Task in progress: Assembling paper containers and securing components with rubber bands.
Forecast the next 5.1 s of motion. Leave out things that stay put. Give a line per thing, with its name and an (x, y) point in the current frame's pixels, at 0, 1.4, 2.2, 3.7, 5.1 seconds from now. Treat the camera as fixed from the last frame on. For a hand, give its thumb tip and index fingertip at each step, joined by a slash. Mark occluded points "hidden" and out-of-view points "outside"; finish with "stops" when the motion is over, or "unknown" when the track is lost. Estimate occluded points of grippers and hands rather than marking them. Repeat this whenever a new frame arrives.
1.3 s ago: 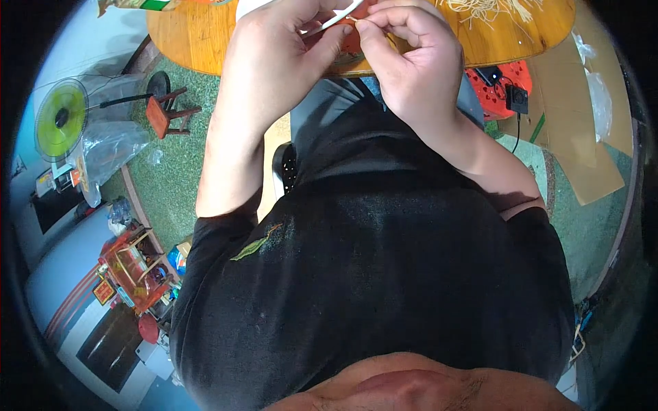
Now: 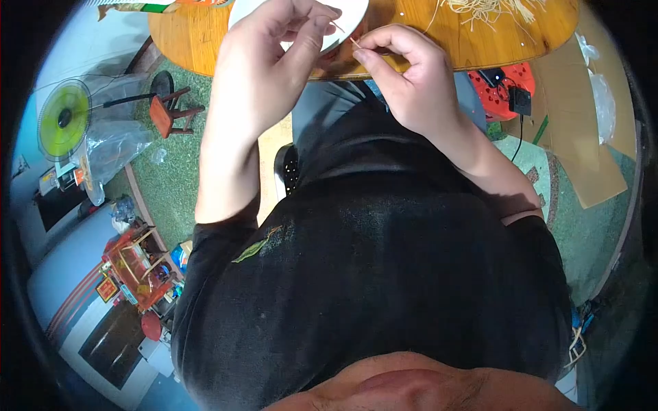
orange paper bucket with white interior: (303, 21) (308, 24) (318, 23) (308, 27) (313, 30)
beige string handle: (347, 36) (362, 37) (360, 29) (364, 35) (363, 60)
left hand: (327, 27)/(328, 21) (356, 38)/(357, 31) (355, 36)/(350, 38) (373, 55)/(370, 45) (369, 45)/(363, 37)
right hand: (359, 54)/(364, 49) (375, 23)/(383, 12) (373, 51)/(378, 44) (380, 22)/(374, 40) (373, 28)/(382, 31)

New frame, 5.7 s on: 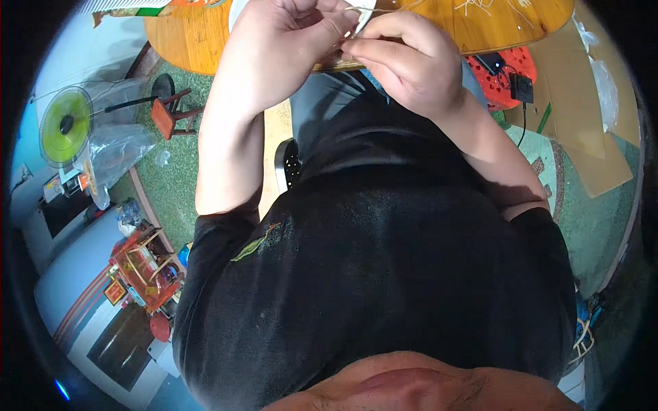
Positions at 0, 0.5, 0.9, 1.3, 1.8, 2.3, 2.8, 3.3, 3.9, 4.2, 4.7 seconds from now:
orange paper bucket with white interior: (306, 15) (310, 15) (306, 15) (295, 32) (297, 36) (306, 39) (312, 39) (314, 41) (313, 44) (321, 39) (340, 18)
beige string handle: (352, 21) (351, 6) (364, 4) (379, 3) (391, 14) (391, 21) (398, 27) (415, 35) (416, 43) (429, 44) (424, 34)
left hand: (349, 22)/(352, 23) (337, 9)/(340, 5) (349, 9)/(350, 4) (368, 11)/(378, 4) (365, 36)/(370, 14) (382, 33)/(387, 18) (377, 34)/(382, 20) (384, 31)/(394, 15) (379, 35)/(387, 36) (370, 37)/(364, 35) (394, 69)/(412, 37)
right hand: (359, 51)/(351, 46) (368, 28)/(357, 24) (365, 15)/(364, 17) (369, 22)/(362, 27) (387, 27)/(378, 34) (396, 38)/(395, 42) (416, 47)/(410, 45) (398, 35)/(400, 29) (404, 45)/(408, 35) (432, 59)/(435, 44) (418, 47)/(424, 31)

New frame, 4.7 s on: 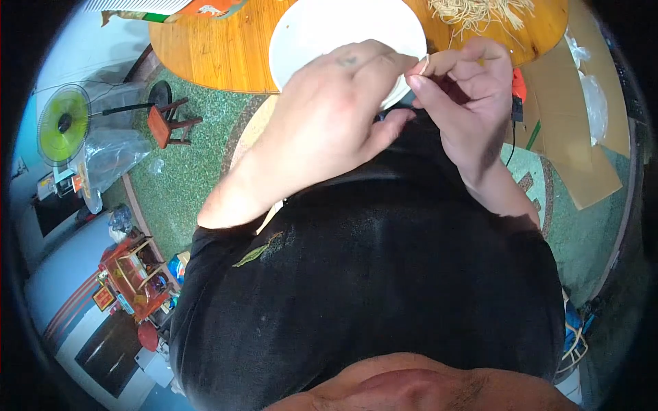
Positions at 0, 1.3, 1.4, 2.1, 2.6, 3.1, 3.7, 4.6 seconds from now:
orange paper bucket with white interior: (347, 46) (312, 28) (300, 26) (297, 18) (302, 17) (302, 17) (306, 18) (316, 22)
beige string handle: (424, 65) (441, 0) outside (402, 21) (405, 27) (376, 45) (374, 38) (372, 28)
left hand: (394, 97)/(413, 68) (263, 73)/(262, 68) (232, 62)/(232, 54) (297, 73)/(304, 52) (377, 46)/(378, 13) (362, 61)/(370, 50) (333, 30)/(337, 24) (334, 29)/(341, 20)
right hand: (417, 77)/(423, 62) outside outside (459, 20)/(434, 18) (434, 31)/(405, 35) (384, 76)/(386, 51) outside (381, 36)/(392, 34)

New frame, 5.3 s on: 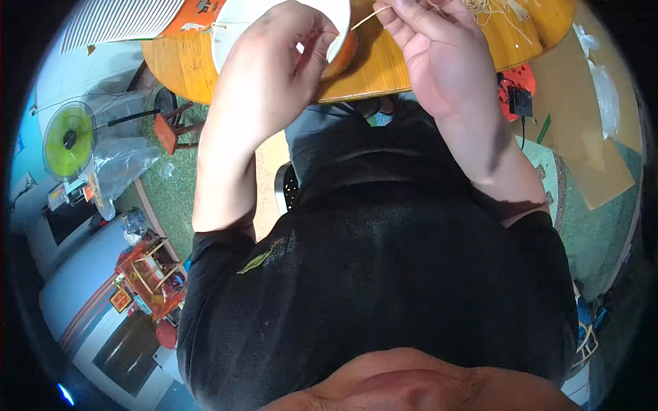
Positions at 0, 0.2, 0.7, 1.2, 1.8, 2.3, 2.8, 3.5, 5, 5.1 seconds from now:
orange paper bucket with white interior: (285, 29) (274, 30) (276, 37) (291, 29) (290, 33) (284, 46) (291, 39) (293, 26) (294, 47) (294, 49)
beige string handle: (368, 18) (340, 25) (332, 29) (355, 18) (359, 27) (342, 28) (344, 24) (337, 21) (383, 23) (380, 27)
left hand: (337, 34)/(336, 25) (321, 27)/(317, 23) (323, 29)/(319, 30) (342, 33)/(342, 10) (348, 41)/(339, 29) (338, 21)/(350, 28) (322, 7)/(321, 18) (326, 15)/(317, 13) (374, 42)/(368, 15) (386, 45)/(379, 17)
right hand: outside (373, 10)/(392, 4) (348, 24)/(365, 18) (365, 21)/(400, 13) (366, 31)/(389, 19) (372, 43)/(377, 27) (372, 47)/(382, 45) (360, 36)/(360, 32) (390, 26)/(376, 34) (390, 31)/(379, 33)

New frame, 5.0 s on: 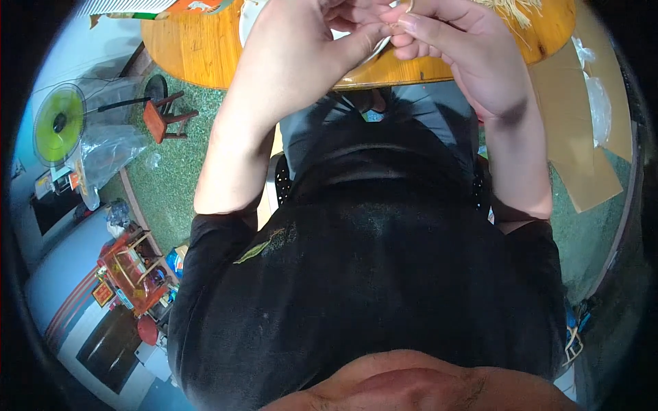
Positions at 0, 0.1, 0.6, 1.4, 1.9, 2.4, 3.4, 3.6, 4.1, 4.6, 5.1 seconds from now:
orange paper bucket with white interior: (317, 23) (315, 26) (324, 25) (322, 26) (328, 17) (306, 15) hidden hidden outside hidden outside
beige string handle: (405, 12) (401, 16) (393, 24) (391, 36) (395, 52) (375, 77) hidden hidden hidden hidden hidden
left hand: (395, 28)/(393, 2) (408, 30)/(406, 5) (392, 33)/(393, 6) (401, 28)/(408, 28) (378, 17)/(374, 19) (373, 96)/(379, 60) (256, 11)/outside (151, 13)/(115, 17) unknown
right hand: (410, 16)/(395, 22) (408, 22)/(396, 23) (408, 40)/(416, 19) (406, 50)/(407, 46) (413, 68)/(439, 76) (452, 44)/(475, 25) unknown

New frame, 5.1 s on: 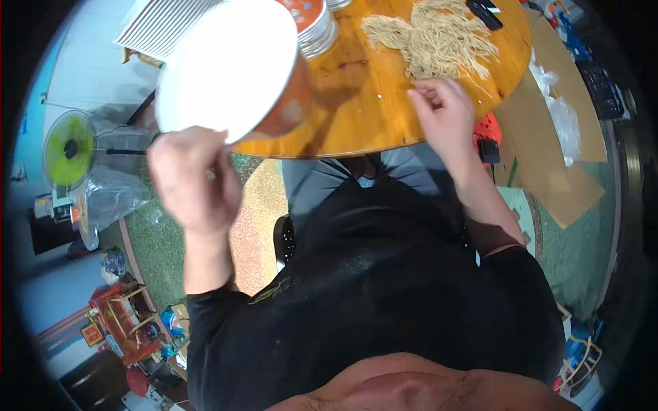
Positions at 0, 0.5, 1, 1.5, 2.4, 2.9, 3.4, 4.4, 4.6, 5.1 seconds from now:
orange paper bucket with white interior: (236, 74) (310, 72) (308, 82) (308, 82) (308, 82) (308, 82) (308, 82) (315, 111) (313, 114) (307, 116)
beige string handle: hidden hidden (460, 58) (423, 135) (349, 171) (350, 163) (349, 159) (351, 120) (349, 124) (344, 120)
left hand: (217, 139)/(216, 128) (307, 114)/(312, 105) (336, 156)/(337, 146) (400, 173)/(404, 157) (339, 168)/(342, 153) (340, 165)/(343, 149) (344, 162)/(339, 158) (334, 127)/(333, 105) (335, 122)/(341, 110) (336, 116)/(338, 116)
right hand: (413, 92)/(418, 87) (429, 60)/(422, 54) (460, 46)/(461, 48) (407, 174)/(408, 168) (352, 181)/(348, 159) (356, 162)/(361, 156) (357, 161)/(360, 158) (357, 125)/(364, 125) (356, 129)/(365, 129) (349, 123)/(360, 122)

